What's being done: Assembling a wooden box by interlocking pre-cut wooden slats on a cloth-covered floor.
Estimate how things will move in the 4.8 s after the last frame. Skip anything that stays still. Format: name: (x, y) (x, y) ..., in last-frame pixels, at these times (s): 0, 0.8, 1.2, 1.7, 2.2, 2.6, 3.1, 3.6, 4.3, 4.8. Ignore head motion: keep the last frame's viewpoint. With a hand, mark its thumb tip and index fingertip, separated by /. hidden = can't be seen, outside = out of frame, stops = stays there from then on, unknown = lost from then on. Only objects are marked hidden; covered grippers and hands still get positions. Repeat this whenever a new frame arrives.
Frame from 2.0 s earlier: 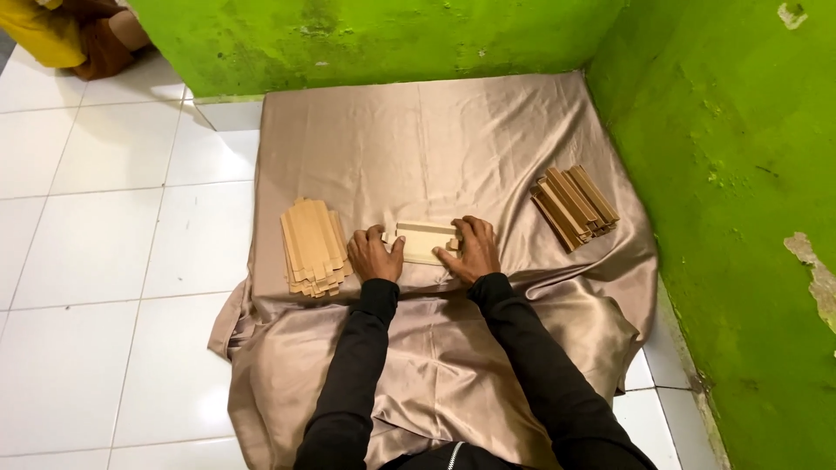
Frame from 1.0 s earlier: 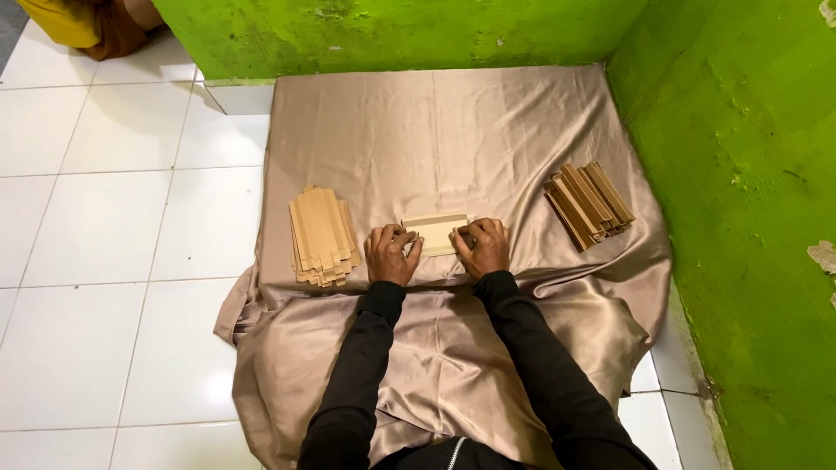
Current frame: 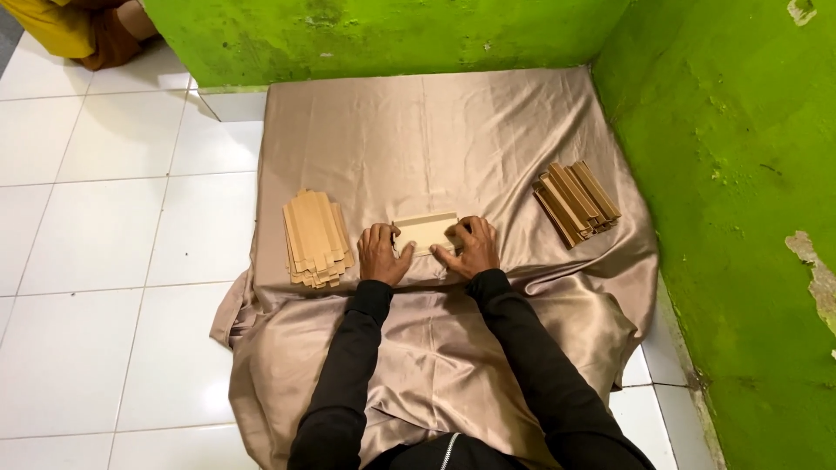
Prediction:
left hand: (409, 246)/(397, 237) (385, 239)/(390, 229) (413, 253)/(405, 238) (401, 235)/(402, 227) (406, 243)/(404, 240) stops
right hand: (436, 245)/(449, 237) (453, 235)/(459, 225) (435, 259)/(440, 240) (441, 227)/(440, 222) (444, 239)/(446, 236) (444, 238)/(454, 239) (450, 244)/(461, 244) (447, 242)/(456, 242) (442, 247)/(450, 245) (441, 245)/(444, 241)

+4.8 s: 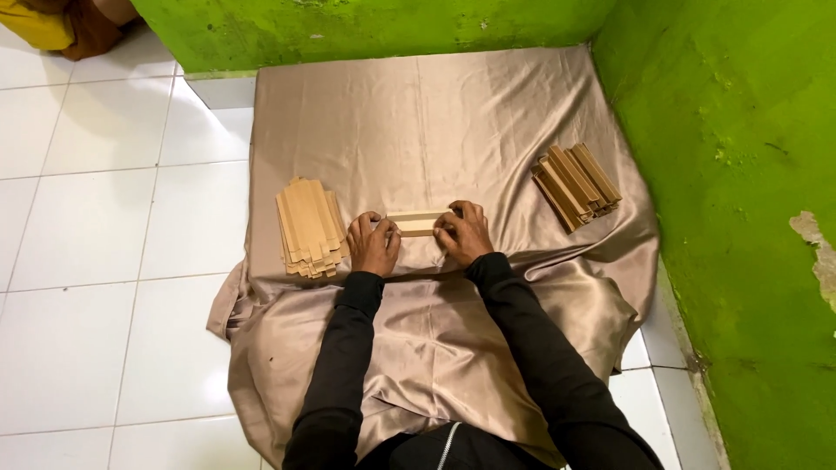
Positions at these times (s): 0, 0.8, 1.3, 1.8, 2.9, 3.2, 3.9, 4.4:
left hand: (397, 233)/(392, 234) (395, 232)/(385, 220) (397, 235)/(399, 223) (404, 230)/(399, 230) (406, 238)/(406, 218) (394, 227)/(392, 223) (414, 231)/(399, 209) (413, 225)/(420, 220)
right hand: (437, 232)/(440, 228) (435, 228)/(442, 204) (432, 229)/(436, 225) (428, 228)/(431, 226) (435, 237)/(436, 208) (442, 244)/(439, 230) (442, 241)/(438, 238) (451, 246)/(441, 236)

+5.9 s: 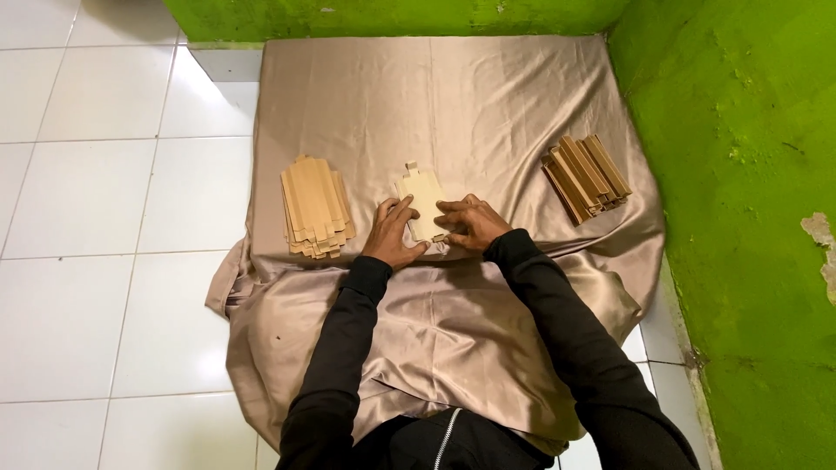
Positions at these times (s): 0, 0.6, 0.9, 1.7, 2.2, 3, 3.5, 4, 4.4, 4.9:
left hand: (425, 246)/(417, 220) (424, 234)/(420, 205) (426, 235)/(418, 190) (424, 237)/(411, 182) (421, 216)/(413, 185) (431, 242)/(412, 180) (429, 241)/(413, 187) (423, 234)/(413, 184) (426, 241)/(411, 182) (430, 233)/(412, 181)
right hand: (448, 239)/(436, 222) (444, 243)/(438, 225) (439, 239)/(437, 211) (441, 240)/(423, 184) (430, 183)/(428, 163) (427, 188)/(426, 187) (425, 208)/(414, 184) (434, 267)/(418, 218) (428, 231)/(431, 229) (434, 212)/(435, 211)

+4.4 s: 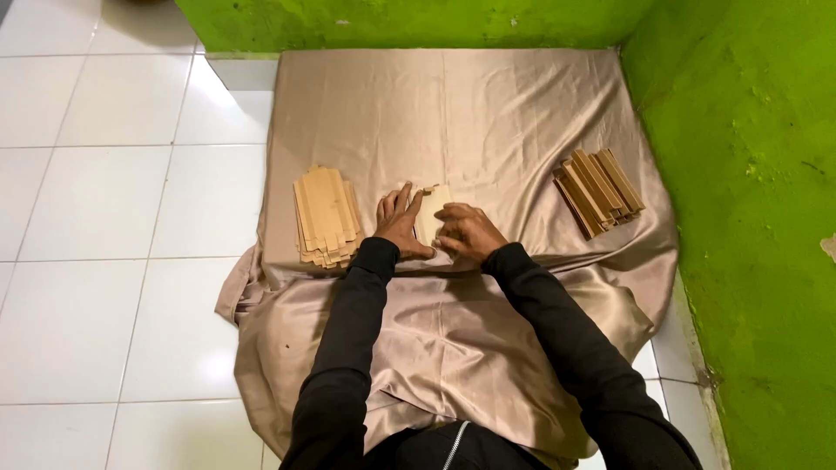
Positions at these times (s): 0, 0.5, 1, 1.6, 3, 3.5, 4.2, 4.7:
left hand: (435, 252)/(421, 193) (439, 244)/(422, 193) (440, 237)/(423, 193) (438, 238)/(423, 179) (430, 227)/(417, 181) (427, 235)/(417, 200) (400, 210)/(403, 198) (406, 233)/(398, 223)
right hand: (437, 242)/(440, 240) (444, 224)/(445, 223) (440, 242)/(440, 226) (442, 244)/(445, 239) (443, 231)/(444, 215) (460, 249)/(463, 250) (467, 231)/(464, 210) (472, 216)/(474, 195)

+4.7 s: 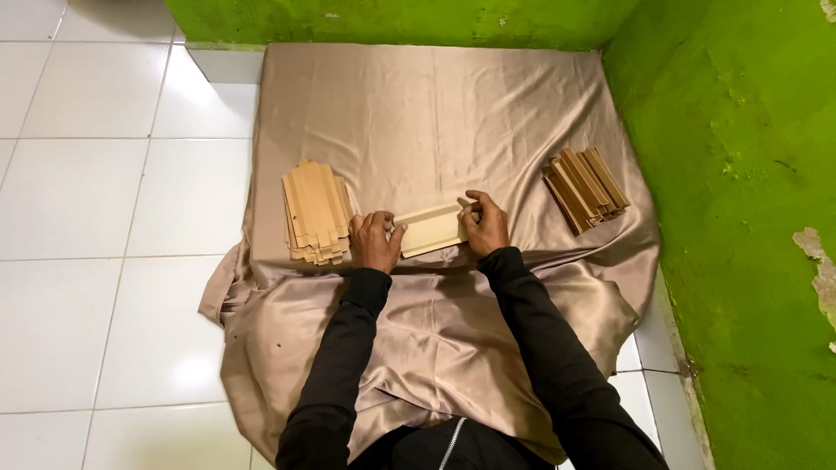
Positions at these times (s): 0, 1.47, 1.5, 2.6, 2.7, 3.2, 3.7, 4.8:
left hand: (400, 230)/(392, 220) (393, 247)/(401, 233) (395, 250)/(401, 232) (400, 242)/(395, 238) (398, 241)/(396, 237) (405, 229)/(395, 234) (401, 230)/(396, 208) (413, 234)/(408, 231)
right hand: (465, 214)/(467, 192) (470, 242)/(459, 233) (469, 246)/(458, 233) (456, 238)/(453, 233) (450, 245)/(451, 235) (456, 228)/(460, 226) (452, 227)/(453, 193) (437, 230)/(442, 227)

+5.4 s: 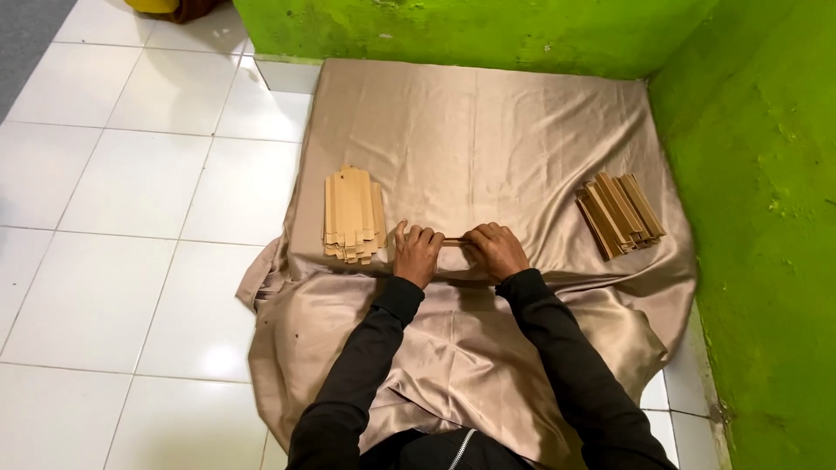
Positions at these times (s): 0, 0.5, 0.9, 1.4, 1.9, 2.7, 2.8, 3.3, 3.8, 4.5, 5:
left hand: (436, 245)/(438, 242) (466, 246)/(467, 237) (465, 241)/(460, 233) (468, 242)/(468, 229) (463, 240)/(466, 235) (460, 241)/(461, 237) (463, 241)/(460, 238) (463, 241)/(460, 238) (463, 242)/(461, 237) (451, 217)/(433, 209) (455, 229)/(431, 214)
right hand: (467, 246)/(467, 239) (476, 244)/(475, 237) (485, 238)/(484, 232) (485, 235)/(487, 235) (484, 233)/(493, 224) (474, 230)/(474, 238) (477, 231)/(478, 233) (471, 232)/(481, 228) (473, 228)/(480, 230) (460, 234)/(472, 229) (473, 239)/(472, 233)

